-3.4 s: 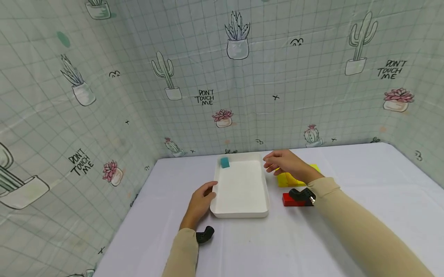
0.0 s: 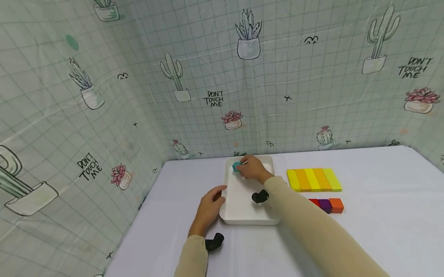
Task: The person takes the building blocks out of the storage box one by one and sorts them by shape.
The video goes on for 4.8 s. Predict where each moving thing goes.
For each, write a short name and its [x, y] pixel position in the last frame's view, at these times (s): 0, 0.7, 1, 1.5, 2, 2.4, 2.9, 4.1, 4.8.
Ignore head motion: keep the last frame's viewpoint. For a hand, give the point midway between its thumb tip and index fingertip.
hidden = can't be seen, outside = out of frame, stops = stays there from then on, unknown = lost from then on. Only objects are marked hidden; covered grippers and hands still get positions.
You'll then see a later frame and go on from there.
teal cube block: [237, 166] [242, 163] [243, 163] [258, 171] [284, 176] [312, 174] [334, 181] [349, 203] [348, 204]
right hand: [240, 164] [245, 161] [247, 161] [261, 167] [287, 172] [314, 171] [336, 177] [350, 199] [349, 201]

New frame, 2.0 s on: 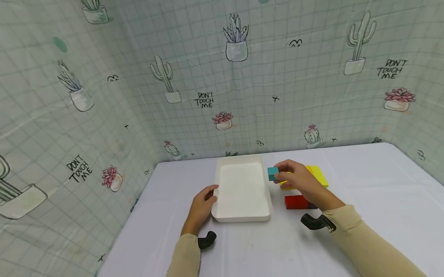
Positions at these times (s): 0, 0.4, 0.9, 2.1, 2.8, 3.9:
teal cube block: [273, 174] [299, 171] [320, 178] [334, 198] stops
left hand: [219, 189] [219, 189] [219, 189] [219, 189] [219, 189] [202, 181]
right hand: [276, 169] [301, 168] [322, 173] [335, 194] [334, 196] [354, 158]

